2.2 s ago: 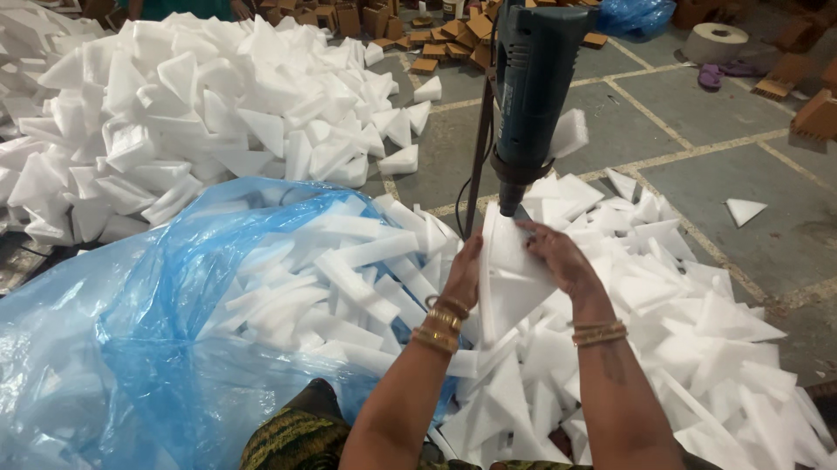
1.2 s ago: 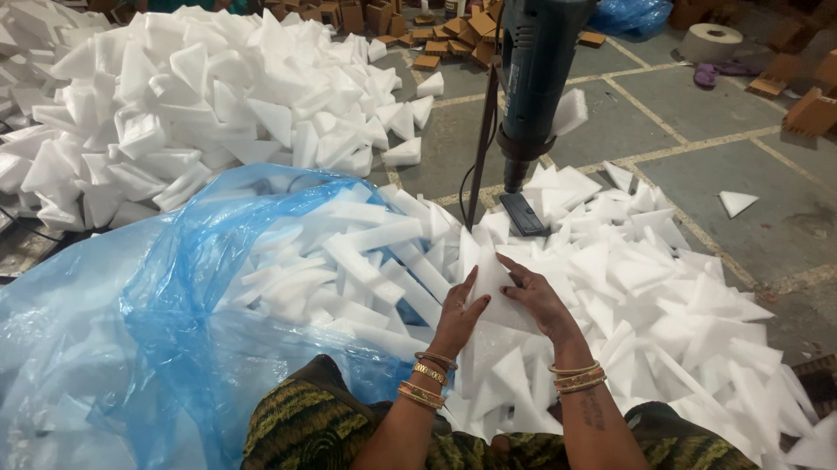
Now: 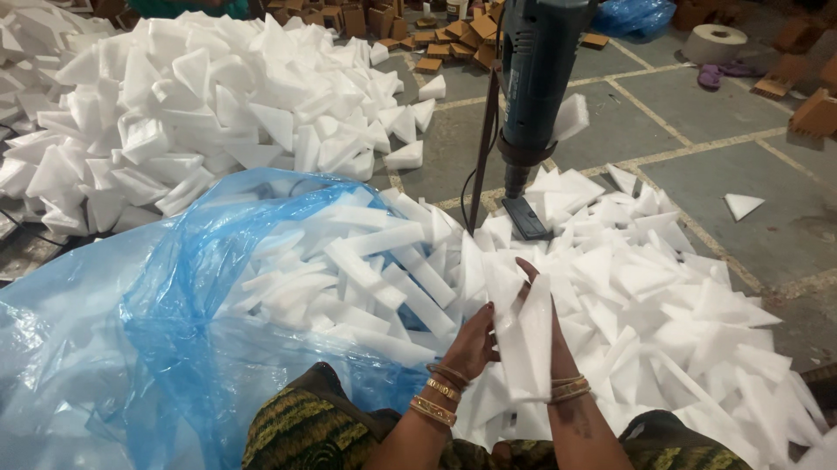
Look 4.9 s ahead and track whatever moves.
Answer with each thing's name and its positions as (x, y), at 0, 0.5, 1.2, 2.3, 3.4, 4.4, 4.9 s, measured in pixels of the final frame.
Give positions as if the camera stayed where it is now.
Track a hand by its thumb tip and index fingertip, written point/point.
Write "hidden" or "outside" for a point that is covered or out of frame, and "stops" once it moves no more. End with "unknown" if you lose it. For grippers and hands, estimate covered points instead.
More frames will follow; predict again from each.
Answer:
white foam corner piece: (519, 326) (520, 297) (507, 314) (499, 321) (492, 249) (501, 303) (545, 325)
left hand: (489, 308)/(507, 309) (515, 335)/(497, 300) (495, 323)/(487, 283) (493, 321)/(489, 286) (486, 242)/(484, 210) (501, 298)/(497, 260) (552, 322)/(546, 277)
right hand: (526, 281)/(520, 260) (542, 284)/(557, 279) (533, 280)/(526, 273) (518, 286)/(508, 277) (547, 208)/(498, 209) (537, 274)/(510, 254) (581, 294)/(558, 272)

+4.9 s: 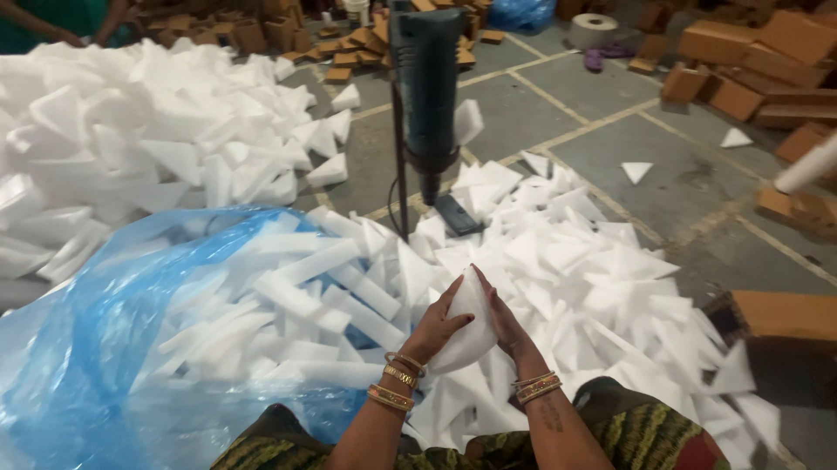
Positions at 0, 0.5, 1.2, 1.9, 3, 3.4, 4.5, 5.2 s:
white foam corner piece: (468, 322) (475, 334) (454, 332) (415, 330) (431, 329) (415, 306) (408, 300) (442, 321)
left hand: (473, 319)/(462, 276) (481, 334)/(473, 289) (456, 335)/(457, 288) (408, 314)/(398, 279) (429, 333)/(422, 293) (411, 304)/(405, 268) (410, 299)/(397, 262) (446, 317)/(430, 275)
right hand: (493, 286)/(472, 269) (498, 289)/(476, 273) (463, 317)/(458, 299) (457, 300)/(447, 284) (448, 298)/(437, 286) (450, 258)/(418, 261) (440, 264)/(412, 254) (462, 296)/(443, 267)

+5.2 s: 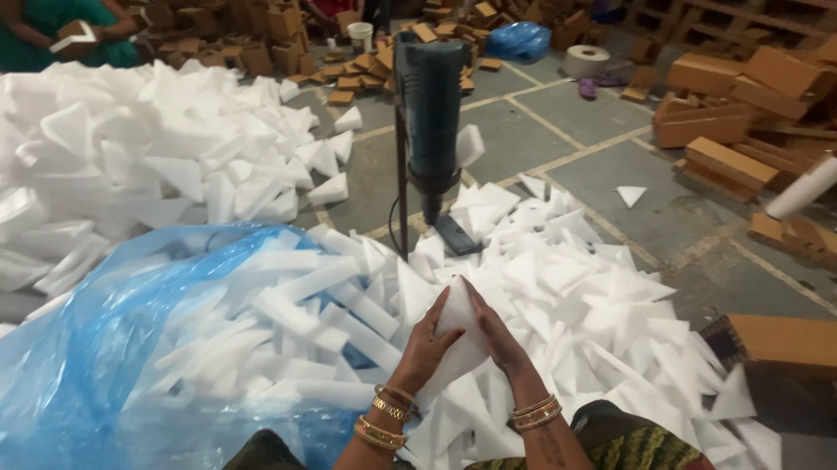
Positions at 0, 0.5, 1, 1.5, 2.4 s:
white foam corner piece: (459, 334) (461, 337) (454, 339) (437, 343) (435, 347)
left hand: (464, 330)/(449, 287) (467, 333)/(456, 290) (455, 337)/(446, 293) (439, 346)/(438, 296) (436, 353)/(435, 305)
right hand: (481, 310)/(461, 280) (484, 310)/(464, 284) (492, 297)/(456, 283) (466, 298)/(449, 284) (450, 308)/(443, 296)

